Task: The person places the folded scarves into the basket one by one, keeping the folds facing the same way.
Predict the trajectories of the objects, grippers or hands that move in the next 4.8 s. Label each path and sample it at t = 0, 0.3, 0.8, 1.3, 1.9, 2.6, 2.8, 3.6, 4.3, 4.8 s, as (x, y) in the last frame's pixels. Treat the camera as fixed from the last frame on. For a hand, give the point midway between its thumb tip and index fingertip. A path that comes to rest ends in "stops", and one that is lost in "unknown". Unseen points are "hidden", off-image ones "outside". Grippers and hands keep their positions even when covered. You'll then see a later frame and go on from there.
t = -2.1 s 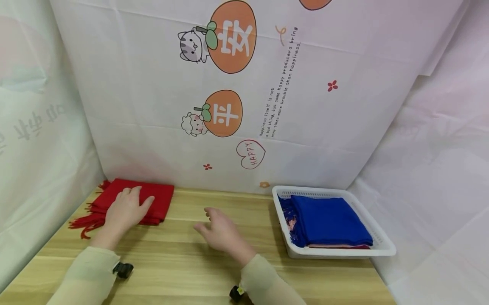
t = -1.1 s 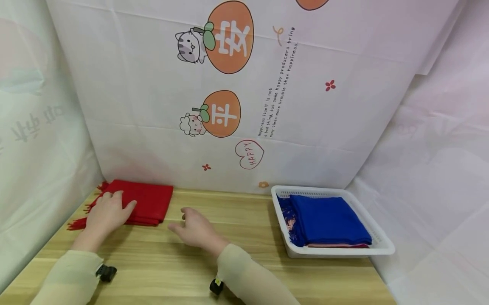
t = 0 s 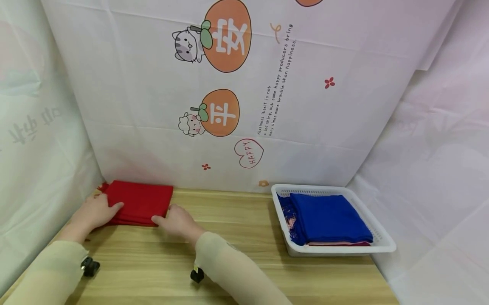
folded red fringed scarf: (134, 203) (135, 203) (135, 204) (136, 205) (139, 210) (142, 212) (142, 211) (144, 215) (146, 219) (155, 223)
right hand: (162, 220) (160, 217) (163, 215) (168, 217) (173, 221) (177, 219) (174, 213) (175, 214) (176, 209) (185, 210)

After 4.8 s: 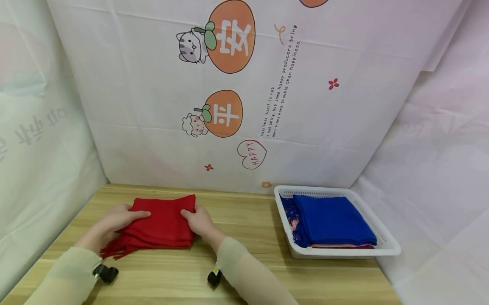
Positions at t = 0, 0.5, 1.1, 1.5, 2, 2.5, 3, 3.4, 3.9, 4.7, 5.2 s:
folded red fringed scarf: (158, 223) (168, 224) (176, 225) (182, 223) (190, 221) (200, 220) (210, 218) (221, 216) (234, 216) (251, 215) (263, 213)
left hand: (147, 210) (157, 210) (166, 212) (170, 210) (180, 209) (186, 207) (197, 207) (206, 204) (218, 204) (235, 204) (247, 202)
right hand: (188, 211) (196, 212) (203, 213) (209, 212) (218, 210) (227, 207) (238, 205) (249, 203) (262, 203) (278, 202) (291, 201)

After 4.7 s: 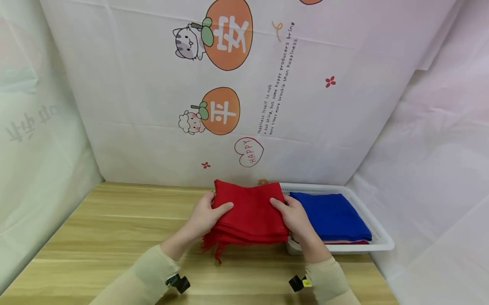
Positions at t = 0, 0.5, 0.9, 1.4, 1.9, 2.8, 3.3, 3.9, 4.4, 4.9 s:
folded red fringed scarf: (248, 213) (261, 211) (271, 211) (283, 212) (295, 211) (309, 208) (317, 210) (322, 211) (324, 210) (327, 210)
left hand: (233, 202) (245, 200) (254, 201) (265, 202) (276, 203) (291, 201) (296, 200) (300, 201) (303, 201) (305, 202)
right hand: (275, 200) (288, 198) (297, 198) (308, 197) (318, 196) (333, 194) (338, 195) (345, 198) (346, 195) (352, 194)

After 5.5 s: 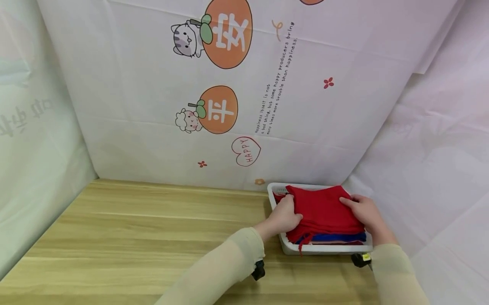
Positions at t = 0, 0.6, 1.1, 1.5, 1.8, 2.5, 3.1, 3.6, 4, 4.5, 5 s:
folded red fringed scarf: (321, 211) (319, 213) (317, 213) (316, 214) (314, 214) (313, 216) stops
left hand: (302, 204) (302, 207) (306, 207) (308, 210) (310, 215) (308, 221) (304, 222) stops
right hand: (350, 197) (349, 202) (333, 202) (329, 206) (328, 208) (326, 214) (325, 219) (323, 223) stops

